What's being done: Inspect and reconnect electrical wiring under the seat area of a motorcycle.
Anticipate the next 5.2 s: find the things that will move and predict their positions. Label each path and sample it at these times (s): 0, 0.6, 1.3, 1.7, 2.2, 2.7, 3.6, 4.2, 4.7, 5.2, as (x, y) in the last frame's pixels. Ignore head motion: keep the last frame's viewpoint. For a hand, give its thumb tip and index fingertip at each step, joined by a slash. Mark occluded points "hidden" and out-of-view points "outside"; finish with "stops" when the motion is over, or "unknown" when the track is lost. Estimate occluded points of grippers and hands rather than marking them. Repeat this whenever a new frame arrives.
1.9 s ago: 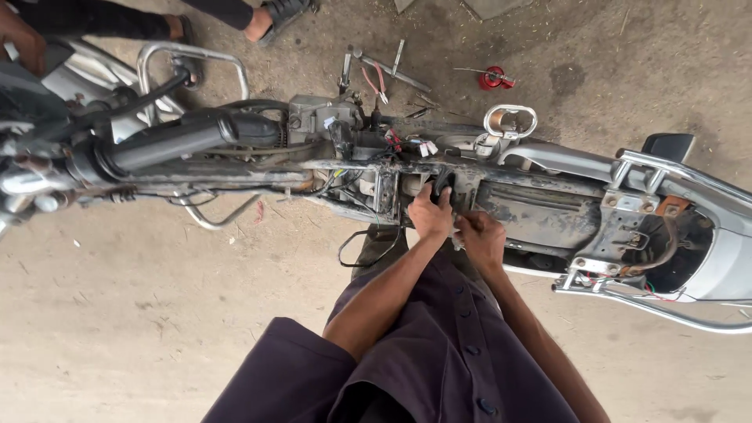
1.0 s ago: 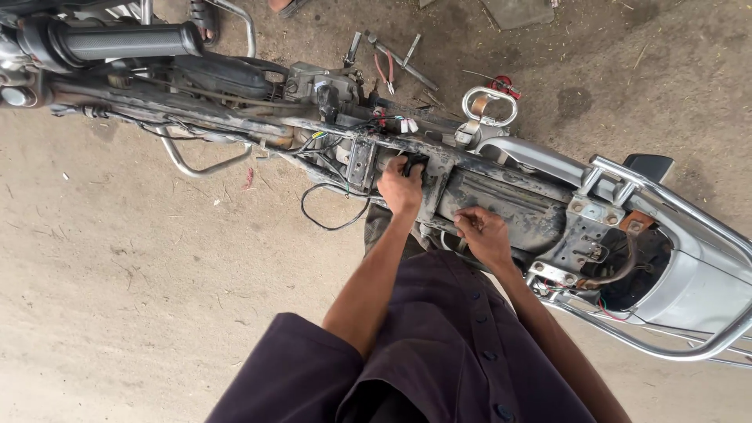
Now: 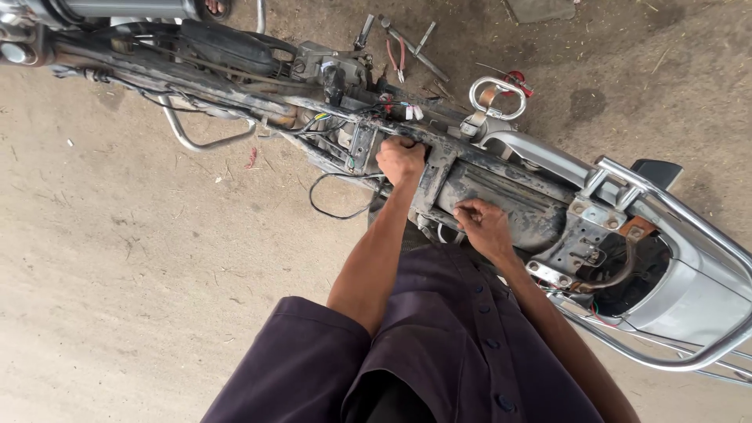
black cable with rubber connector boot: (314, 188) (307, 203) (331, 209) (318, 194) (329, 199) (329, 199) (327, 197) (338, 212) (331, 201) (329, 207)
left hand: (417, 150)/(410, 148) (412, 151)/(404, 146) (424, 159)/(412, 156) (423, 155)/(415, 156) (422, 158)/(415, 148) (422, 155)/(417, 151) (426, 158)/(418, 146) (424, 148)/(423, 145) (427, 144)/(423, 143) (438, 165)/(438, 150)
right hand: (457, 211)/(456, 209) (459, 210)/(459, 208) (469, 197)/(475, 191) (456, 196)/(497, 158) stops

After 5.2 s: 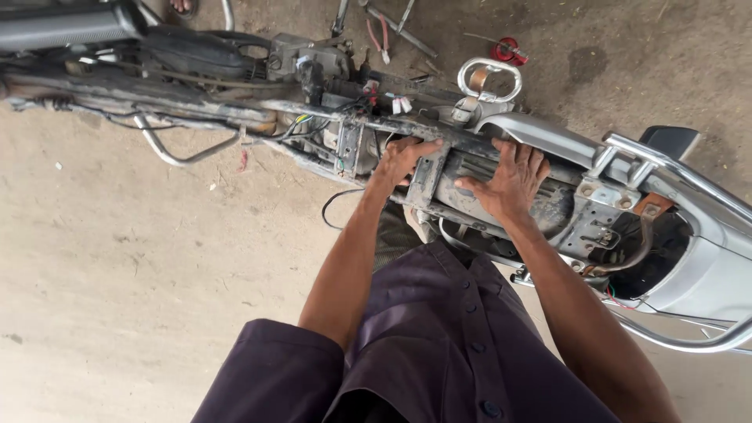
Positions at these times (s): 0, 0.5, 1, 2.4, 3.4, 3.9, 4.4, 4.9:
black cable with rubber connector boot: (325, 208) (324, 202) (374, 204) (316, 189) (327, 179) (393, 188) (503, 221) (514, 201)
left hand: (433, 153)/(433, 137) (425, 149)/(413, 141) (426, 167)/(420, 142) (412, 154)/(409, 154) (419, 150)/(415, 147) (401, 145)/(378, 148) (388, 175)/(385, 163) (399, 160)/(389, 158)
right hand: (452, 185)/(499, 139) (454, 184)/(497, 139) (454, 180)/(497, 137) (454, 171)/(461, 172) (457, 180)/(468, 175) (482, 196)/(488, 201) (595, 319)/(602, 327) unknown

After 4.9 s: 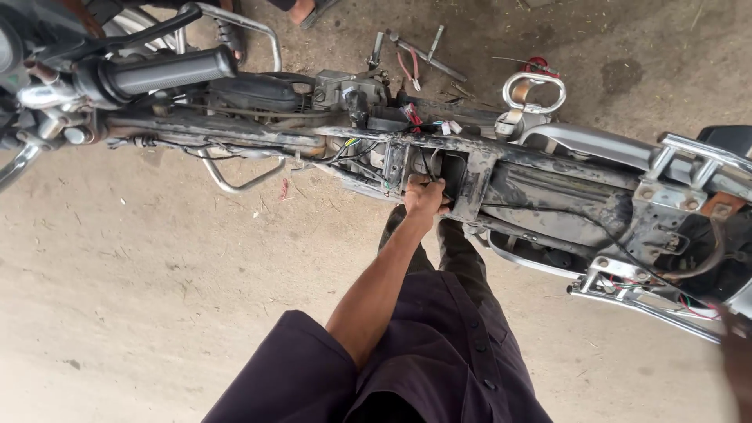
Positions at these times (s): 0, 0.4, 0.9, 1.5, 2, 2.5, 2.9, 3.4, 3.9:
black cable with rubber connector boot: (564, 213) (548, 226) (542, 226) (544, 229) (545, 218) (522, 212) (537, 207) (528, 184) (557, 200)
left hand: (442, 181)/(431, 180) (445, 165)/(446, 168) (435, 187)/(430, 177) (410, 136)/(421, 133) (422, 142)/(424, 136) (427, 143)/(414, 146) (440, 158)/(428, 136) (452, 177)/(432, 132) (470, 163)/(432, 130)

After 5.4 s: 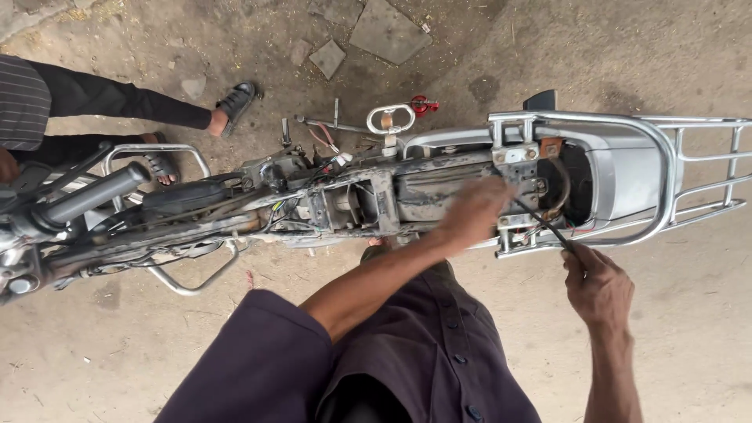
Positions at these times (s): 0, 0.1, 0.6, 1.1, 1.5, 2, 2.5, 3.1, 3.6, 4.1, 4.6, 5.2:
black cable with rubber connector boot: (523, 206) (490, 180) (454, 186) (395, 207) (418, 224) (400, 198) (421, 185) (424, 182) (431, 181) (435, 184) (473, 173) (468, 172)
left hand: (498, 215)/(522, 192) (532, 241)/(570, 218) (510, 253)/(531, 223) (469, 167)/(449, 162) (476, 173)/(456, 178) (476, 177)/(473, 171) (483, 174)/(474, 164) (490, 180)/(482, 166) (488, 180)/(484, 172) (484, 185)/(491, 177) (473, 185)/(470, 177) (475, 174)/(467, 181)
right hand: (567, 254)/(565, 251) (561, 256)/(562, 253) (516, 246)/(516, 243) (514, 215)/(514, 213) (514, 216)/(511, 213) (540, 184)/(556, 167) (527, 173)/(525, 173) (529, 175)/(526, 179) (531, 173)/(525, 178) (536, 170)/(526, 178) (568, 164)/(559, 174) (541, 162)/(531, 170)

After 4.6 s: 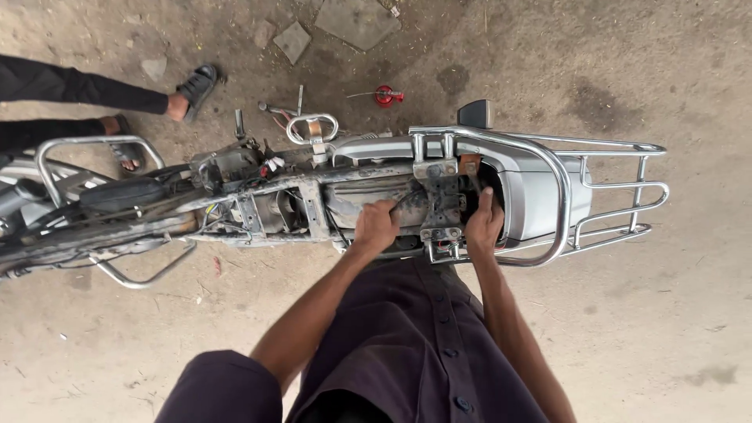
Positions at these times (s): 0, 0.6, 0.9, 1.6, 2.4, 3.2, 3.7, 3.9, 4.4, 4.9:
black cable with rubber connector boot: (402, 197) (405, 193) (418, 202) (397, 184) (402, 188) (382, 186) (376, 186) (382, 181) (412, 183) (418, 181)
left hand: (400, 210)/(398, 202) (406, 197)/(401, 203) (408, 214)/(403, 204) (386, 175)/(387, 184) (390, 191)/(386, 193) (363, 183)/(358, 187) (355, 179)/(349, 185) (363, 178)/(358, 185) (398, 180)/(393, 183) (403, 196)/(403, 177)
right hand: (488, 188)/(489, 194) (476, 181)/(468, 188) (477, 185)/(469, 190) (484, 187)/(477, 188) (477, 182)/(468, 190) (461, 182)/(462, 185) (444, 186)/(450, 185) (463, 181)/(461, 181) (505, 177)/(487, 180) (495, 211)/(507, 215)

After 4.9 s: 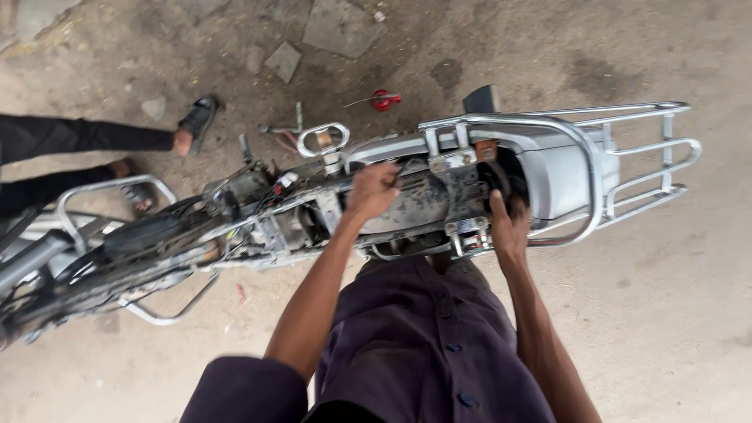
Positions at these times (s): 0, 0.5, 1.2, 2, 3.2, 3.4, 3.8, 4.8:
black cable with rubber connector boot: (414, 172) (415, 179) (372, 195) (376, 198) (385, 190) (369, 192) (379, 203) (363, 185)
thin red and green wires: (484, 235) (484, 235) (484, 235) (484, 235) (484, 235) (484, 235) (451, 253) (446, 230)
left hand: (400, 188)/(398, 169) (393, 196)/(407, 176) (347, 204)/(351, 189) (345, 215)/(345, 204) (369, 198)/(356, 196) (427, 220)/(424, 217) (455, 253)/(448, 246) (429, 195)/(422, 196)
right hand: (494, 192)/(507, 195) (495, 229)/(527, 214) (406, 194)/(396, 182) (416, 200)/(408, 195) (453, 244)/(451, 227) (486, 244)/(481, 229) (517, 187)/(514, 172) (474, 237)/(482, 230)

